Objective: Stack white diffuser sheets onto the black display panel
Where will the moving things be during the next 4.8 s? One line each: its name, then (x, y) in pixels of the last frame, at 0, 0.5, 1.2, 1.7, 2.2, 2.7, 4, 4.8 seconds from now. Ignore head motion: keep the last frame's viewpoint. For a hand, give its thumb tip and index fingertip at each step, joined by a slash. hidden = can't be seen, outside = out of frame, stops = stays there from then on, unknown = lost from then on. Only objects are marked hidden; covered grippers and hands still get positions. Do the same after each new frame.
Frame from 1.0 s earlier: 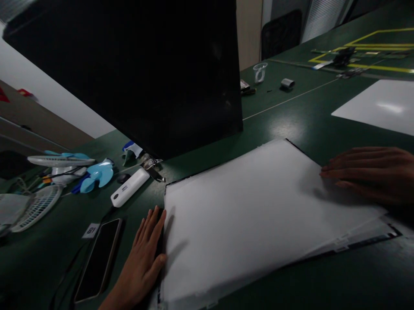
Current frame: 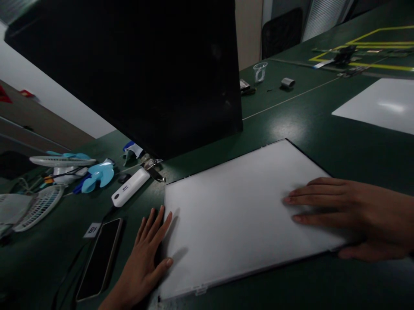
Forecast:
black display panel: (247, 214) (235, 205) (237, 206) (237, 199) (239, 199) (236, 197) (239, 197) (234, 193)
translucent white diffuser sheet: (246, 214) (235, 203) (235, 193) (236, 194) (238, 194) (235, 194) (238, 195) (234, 190)
left hand: (171, 255)/(169, 217) (174, 291)/(169, 222) (174, 306)/(172, 226) (178, 275)/(171, 223) (172, 234)/(169, 204) (207, 165)/(199, 157) (207, 172)/(202, 162) (197, 255)/(178, 221)
right hand: (342, 245)/(299, 220) (328, 224)/(294, 201) (324, 218)/(290, 190) (326, 214)/(295, 191) (325, 214)/(293, 191) (324, 214)/(295, 194) (324, 215)/(292, 187) (321, 210)/(291, 186)

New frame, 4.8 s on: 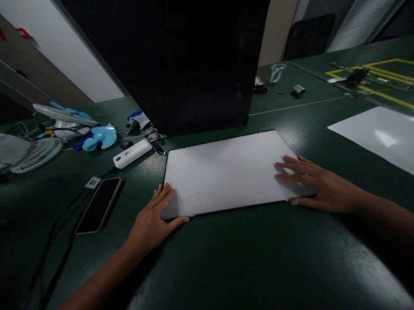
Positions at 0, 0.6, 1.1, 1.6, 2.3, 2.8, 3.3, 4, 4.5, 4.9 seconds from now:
glossy white sheet: (382, 138) (382, 138) (382, 138) (382, 138) outside (402, 151) (280, 171) (253, 177) (240, 180) (228, 181)
left hand: (185, 217)/(174, 189) (174, 217)/(174, 190) (174, 216)/(177, 195) (174, 219)/(177, 200) (173, 218)/(176, 203) (173, 216)/(174, 195) (174, 217)/(172, 189) (173, 216)/(173, 193) (174, 227)/(173, 194) (174, 227)/(174, 195)
right hand: (295, 201)/(276, 177) (349, 151)/(365, 134) (315, 188)/(296, 168) (304, 200)/(284, 175) (361, 145)/(394, 141) (353, 144)/(370, 135) (284, 201)/(269, 177) unknown

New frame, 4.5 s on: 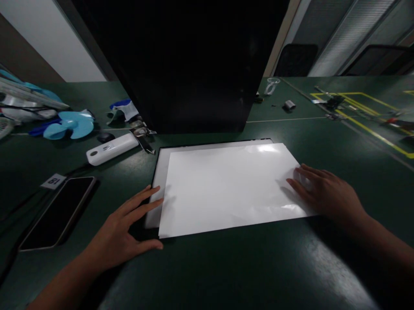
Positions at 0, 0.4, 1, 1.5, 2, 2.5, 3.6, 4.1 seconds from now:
glossy white sheet: (233, 187) (224, 189) (223, 183) (222, 182) (222, 181) (223, 181) (228, 178) (229, 181)
left hand: (161, 240)/(162, 201) (160, 240)/(163, 202) (157, 230)/(165, 204) stops
right hand: (291, 183)/(295, 173) (290, 185)/(289, 167) (289, 185)/(284, 167) (289, 186)/(281, 168) (293, 177)/(291, 166) (301, 172)/(294, 167) (330, 177)/(319, 149) (314, 170)/(296, 159)

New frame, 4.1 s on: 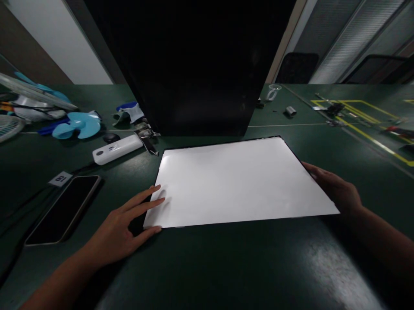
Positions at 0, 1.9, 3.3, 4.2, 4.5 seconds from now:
black display panel: (230, 183) (332, 242) (270, 228) (237, 188) (234, 186)
glossy white sheet: (230, 183) (379, 251) (382, 169) (248, 189) (241, 190)
left hand: (159, 227)/(164, 200) (255, 199)/(268, 198) (194, 254)/(214, 238) (177, 216)/(177, 190) (178, 219)/(178, 198)
right hand: (314, 175)/(296, 163) outside (360, 181)/(366, 173) (263, 222)/(246, 202) (271, 204)/(259, 182)

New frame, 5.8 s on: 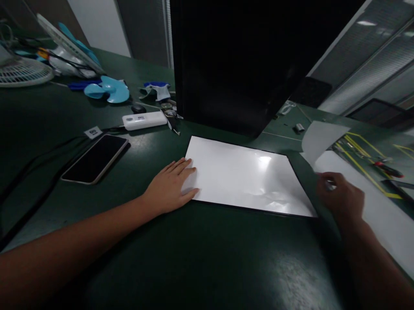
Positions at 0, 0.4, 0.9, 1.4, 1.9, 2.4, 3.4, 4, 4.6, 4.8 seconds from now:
translucent white diffuser sheet: (327, 151) (263, 176) (247, 176) (242, 176) (242, 176) (242, 176) hidden hidden hidden hidden
matte white diffuser sheet: hidden (364, 196) (364, 196) (364, 196) (357, 194) (293, 150) (245, 176) (241, 179) stops
translucent white diffuser sheet: hidden hidden hidden hidden hidden (375, 207) (375, 207) (375, 207) (369, 199) (322, 146)
right hand: (319, 181)/(320, 177) (273, 208)/(263, 198) (294, 184)/(299, 180) (320, 179)/(326, 174) (329, 183)/(340, 185) (318, 182)/(317, 177) (291, 181)/(298, 176) (334, 185)/(348, 191) (343, 180)/(345, 183) (333, 179)/(329, 175)

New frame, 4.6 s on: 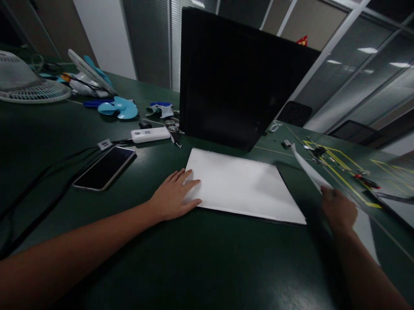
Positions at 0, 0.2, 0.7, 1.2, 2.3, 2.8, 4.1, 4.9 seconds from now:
black display panel: (239, 185) (239, 185) (239, 185) (239, 185) (239, 185) (239, 185) (240, 185) (252, 189)
translucent white diffuser sheet: (336, 198) (292, 156) (274, 164) (274, 177) (243, 181) (241, 179) (240, 184) (262, 189)
left hand: (199, 201)/(199, 182) (197, 198)/(199, 182) (197, 198)/(199, 181) (198, 197)/(198, 180) (200, 209)/(200, 181) (197, 203)/(198, 179) (198, 205)/(198, 179) (202, 210)/(211, 197)
right hand: (326, 189)/(329, 192) (316, 187)/(313, 185) (279, 195)/(277, 187) (287, 192)/(285, 187) (263, 207)/(256, 188) (288, 190)/(293, 182) unknown

